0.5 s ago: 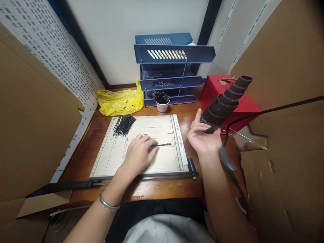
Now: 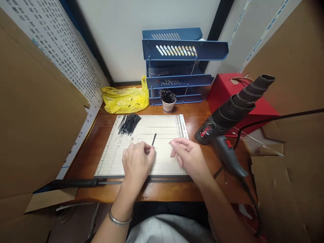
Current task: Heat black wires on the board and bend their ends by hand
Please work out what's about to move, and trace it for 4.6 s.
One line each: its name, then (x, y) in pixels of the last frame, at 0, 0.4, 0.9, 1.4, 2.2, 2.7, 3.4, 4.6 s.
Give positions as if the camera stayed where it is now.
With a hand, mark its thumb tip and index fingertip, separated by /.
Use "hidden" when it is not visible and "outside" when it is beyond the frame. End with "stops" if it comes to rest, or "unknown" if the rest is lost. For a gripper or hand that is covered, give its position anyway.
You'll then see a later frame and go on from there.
few loose black wires: (154, 140) (155, 142) (136, 131) hidden hidden hidden hidden hidden
white rubber band: (120, 140) (120, 140) (120, 140) (120, 140) (120, 140) (118, 149) (118, 146) (116, 131)
left hand: (151, 146)/(150, 152) (141, 152)/(141, 154) (122, 125)/(117, 125) (137, 129)/(127, 123) (119, 141)/(118, 139) (117, 147)/(116, 150) (113, 144)/(116, 143) (124, 126)/(123, 131)
right hand: (173, 138)/(169, 144) (154, 148)/(158, 148) (140, 128)/(144, 124) (139, 129)/(127, 121) (140, 131)/(133, 125) (141, 131)/(139, 127) (126, 120)/(130, 121) (126, 126)/(126, 123)

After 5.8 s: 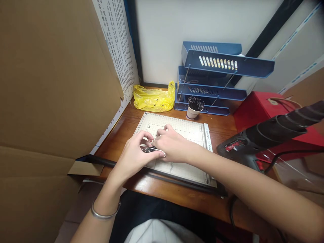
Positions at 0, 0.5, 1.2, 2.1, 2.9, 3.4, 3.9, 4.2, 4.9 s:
bundle of black wires: (151, 148) (148, 156) (157, 139) (168, 133) (170, 125) (173, 135) (171, 135) (170, 134) (168, 133)
white rubber band: (158, 151) (153, 148) (145, 135) hidden (147, 126) (157, 119) (159, 124) (161, 127) (163, 133)
left hand: (163, 152)/(152, 142) (158, 139)/(152, 145) (144, 133)/(143, 139) (179, 112)/(171, 121) (146, 117)/(147, 126) (160, 115)/(160, 122) (187, 125)/(185, 130) (171, 112)/(171, 118) (171, 135)/(170, 127)
right hand: (157, 151)/(160, 150) (156, 156)/(158, 154) (159, 140)/(160, 141) (156, 134)/(156, 132) (159, 117)/(164, 128) (159, 134)/(167, 139) (160, 130)/(159, 123) (158, 136)/(165, 139) (161, 137)/(163, 138)

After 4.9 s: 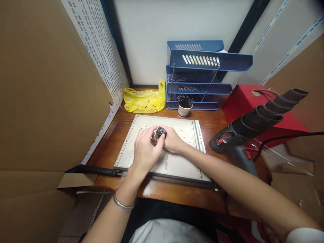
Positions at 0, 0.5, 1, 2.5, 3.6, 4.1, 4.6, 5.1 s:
white rubber band: (155, 134) (150, 141) (144, 150) (157, 141) (159, 136) (161, 135) (159, 135) (155, 141)
left hand: (163, 136)/(160, 128) (143, 145)/(147, 149) (146, 146)/(144, 140) (160, 147)/(152, 156) (169, 140)/(162, 125) (168, 141)/(166, 133) (166, 142)/(160, 136) (155, 145)/(154, 131)
right hand: (153, 139)/(155, 139) (150, 138)/(160, 141) (150, 138)/(161, 140) (152, 131)/(159, 142) (153, 141)/(155, 144) (156, 147)/(154, 145) (153, 146)/(156, 144) (150, 148)/(155, 151)

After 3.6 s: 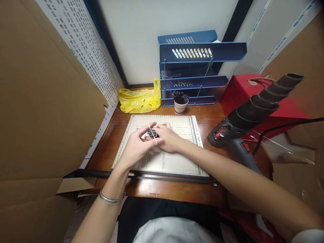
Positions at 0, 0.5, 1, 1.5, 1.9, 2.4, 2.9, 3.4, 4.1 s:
bundle of black wires: (152, 134) (149, 135) (150, 135) (150, 139) (151, 146) (157, 155) (159, 157) (153, 157) (168, 152)
white rubber band: (153, 135) (155, 134) (153, 134) (148, 140) (151, 140) (157, 151) (152, 154) (141, 151) (161, 164)
left hand: (163, 138)/(156, 123) (162, 139)/(161, 132) (161, 140)/(154, 135) (147, 144)/(146, 130) (150, 141)/(153, 135) (157, 151)/(159, 145) (152, 155)/(152, 151) (141, 153)/(143, 147) (161, 166)/(159, 154)
right hand: (149, 140)/(151, 143) (152, 146)/(149, 145) (149, 146)/(152, 143) (143, 148)/(150, 150) (145, 150)/(152, 157) (152, 159)/(157, 169) (154, 162)/(157, 162) (171, 157)/(160, 148) (163, 151)/(158, 146)

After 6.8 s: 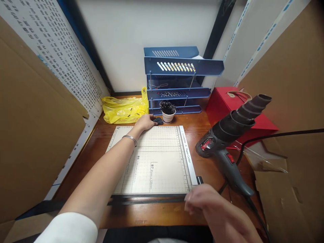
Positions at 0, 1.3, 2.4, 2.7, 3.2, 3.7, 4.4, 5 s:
bundle of black wires: (156, 121) (160, 145) (165, 170) (163, 167) (160, 166) (165, 171) stops
left hand: (157, 121)/(155, 118) (159, 152)/(160, 145) (159, 166)/(159, 163) (159, 165)/(159, 154) (163, 174)/(159, 151) (161, 163)/(163, 152) (157, 158)/(167, 157) (154, 162)/(159, 163)
right hand: (216, 218)/(195, 209) (171, 171)/(176, 149) (156, 170)/(159, 173) (154, 167)/(157, 170) (154, 167)/(159, 175) (163, 177)/(159, 173) stops

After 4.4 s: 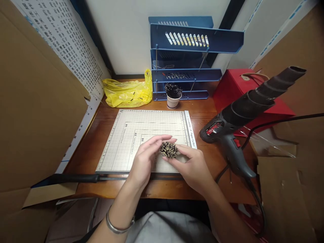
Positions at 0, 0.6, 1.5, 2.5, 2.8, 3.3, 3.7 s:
left hand: (162, 138)/(172, 137) (160, 141)/(165, 143) (170, 146)/(173, 143) (174, 148)/(175, 143) (177, 153)/(175, 144) (181, 148)/(180, 146) (172, 143)/(180, 146)
right hand: (165, 156)/(163, 152) (166, 157)/(162, 151) (168, 154)/(165, 157) (168, 154)/(165, 157) (168, 155)/(166, 157) (171, 154)/(168, 159) (168, 154)/(166, 157)

